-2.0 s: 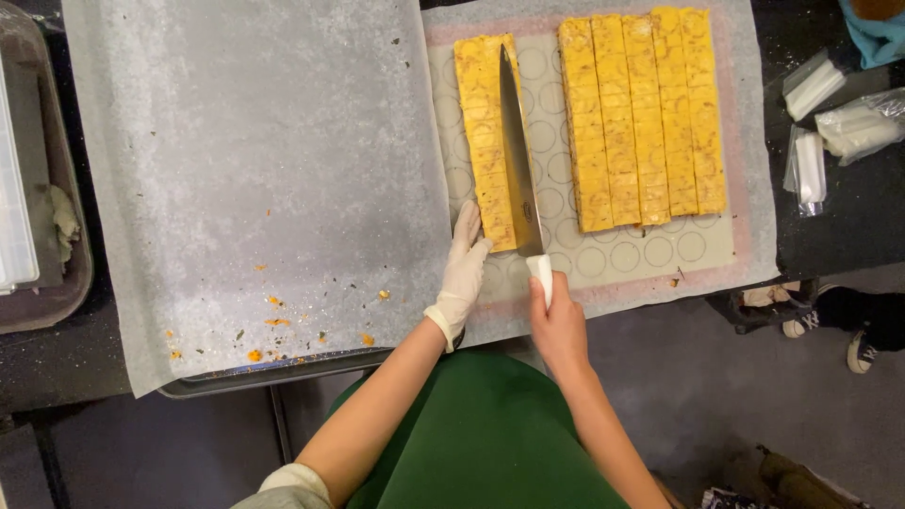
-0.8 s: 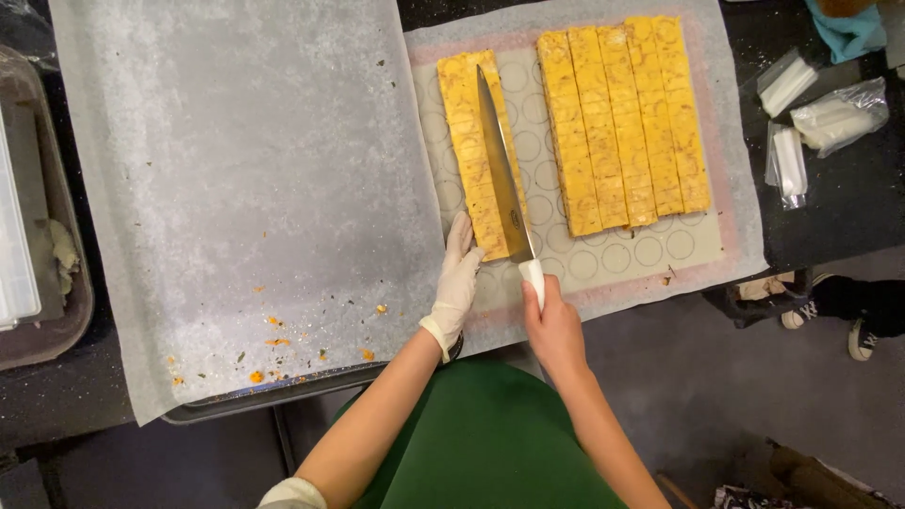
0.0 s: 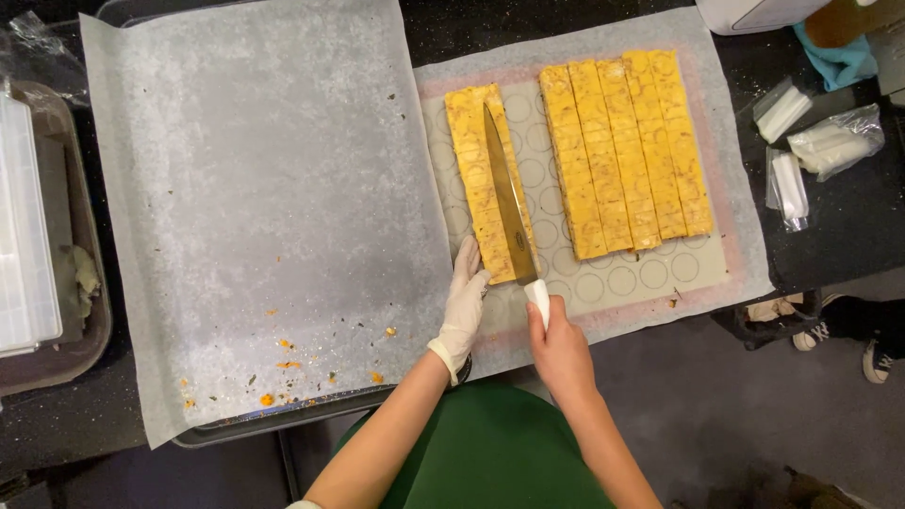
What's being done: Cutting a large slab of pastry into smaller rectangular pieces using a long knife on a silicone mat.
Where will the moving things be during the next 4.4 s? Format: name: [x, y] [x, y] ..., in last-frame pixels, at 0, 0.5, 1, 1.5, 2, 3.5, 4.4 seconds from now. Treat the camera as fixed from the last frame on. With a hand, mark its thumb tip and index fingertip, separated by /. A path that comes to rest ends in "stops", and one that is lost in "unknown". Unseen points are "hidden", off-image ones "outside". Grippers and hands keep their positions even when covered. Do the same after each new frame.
left hand: [490, 276]/[468, 237] [488, 275]/[467, 237] [532, 97]/[512, 58] [525, 112]/[516, 73] [524, 112]/[517, 71] [477, 124]/[473, 83] [495, 89]/[471, 58]

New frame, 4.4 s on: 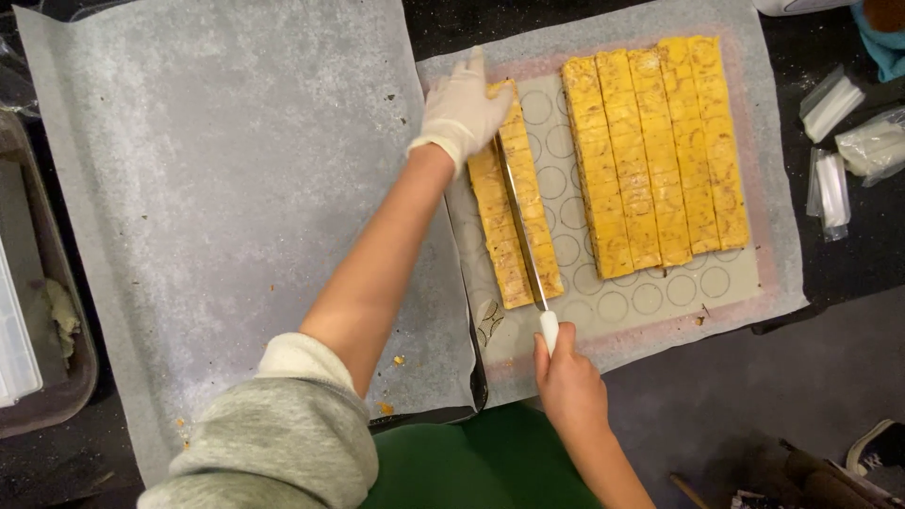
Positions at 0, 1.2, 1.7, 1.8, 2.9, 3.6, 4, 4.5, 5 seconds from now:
long knife with white handle: [525, 243] [520, 247] [524, 247] [524, 247] [511, 169] [505, 186] [508, 170] [520, 212] [557, 359]
left hand: [511, 91]/[481, 50] [534, 103]/[520, 50] [490, 154]/[474, 85] [491, 152]/[474, 84] [490, 113]/[464, 57] [509, 62]/[494, 15] [491, 150]/[483, 83] [519, 273]/[499, 165] [525, 278]/[504, 165]
right hand: [534, 344]/[555, 345] [529, 342]/[549, 338] [534, 346]/[552, 343] [532, 346]/[551, 342] [517, 261]/[540, 257] [510, 263]/[532, 264] [514, 256]/[536, 251] [528, 300]/[550, 289] [560, 441]/[577, 446]

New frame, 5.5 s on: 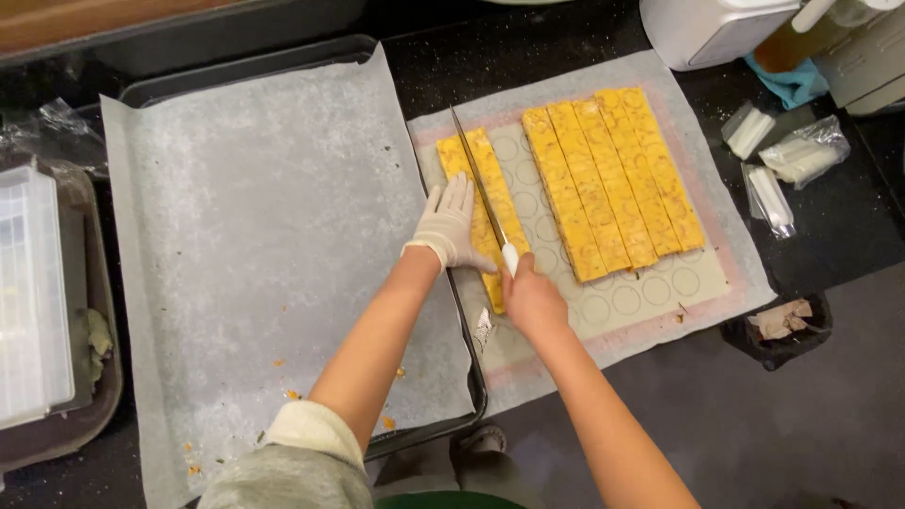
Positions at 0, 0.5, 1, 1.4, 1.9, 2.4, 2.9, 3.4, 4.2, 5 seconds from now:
long knife with white handle: [488, 202] [512, 280] [500, 252] [503, 256] [473, 175] [530, 338] [486, 209] [506, 271] [512, 298] [578, 292]
left hand: [499, 272]/[472, 183] [501, 275]/[472, 187] [499, 279]/[468, 188] [496, 278]/[472, 189] [485, 273]/[468, 189] [495, 277]/[469, 186] [488, 275]/[469, 187] [497, 279]/[469, 186] [496, 280]/[468, 188] [475, 242]/[438, 162]
right hand: [503, 273]/[525, 265] [523, 340]/[540, 339] [512, 315]/[529, 317] [512, 323]/[533, 318] [486, 250]/[508, 244] [540, 418]/[562, 423] [495, 275]/[515, 267] [517, 332]/[535, 324] [519, 359]/[539, 361] unknown

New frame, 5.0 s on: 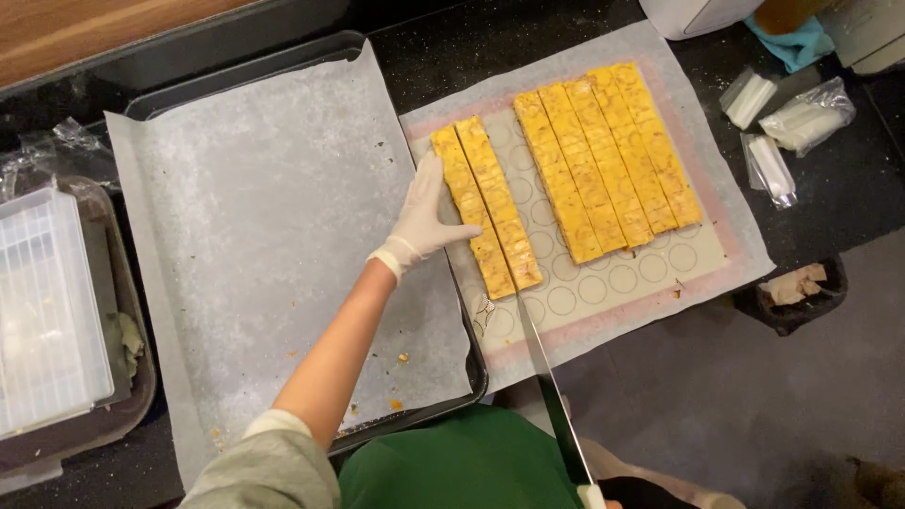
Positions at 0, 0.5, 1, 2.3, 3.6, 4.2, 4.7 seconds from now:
long knife with white handle: [583, 271] [630, 265] [651, 255] [655, 272] [554, 285] [546, 299] [501, 203]
left hand: [480, 229]/[440, 153] [552, 300]/[500, 263] [567, 302]/[543, 256] [567, 265]/[543, 244] [498, 217]/[479, 173] [498, 220]/[476, 176] [500, 224]/[478, 177]

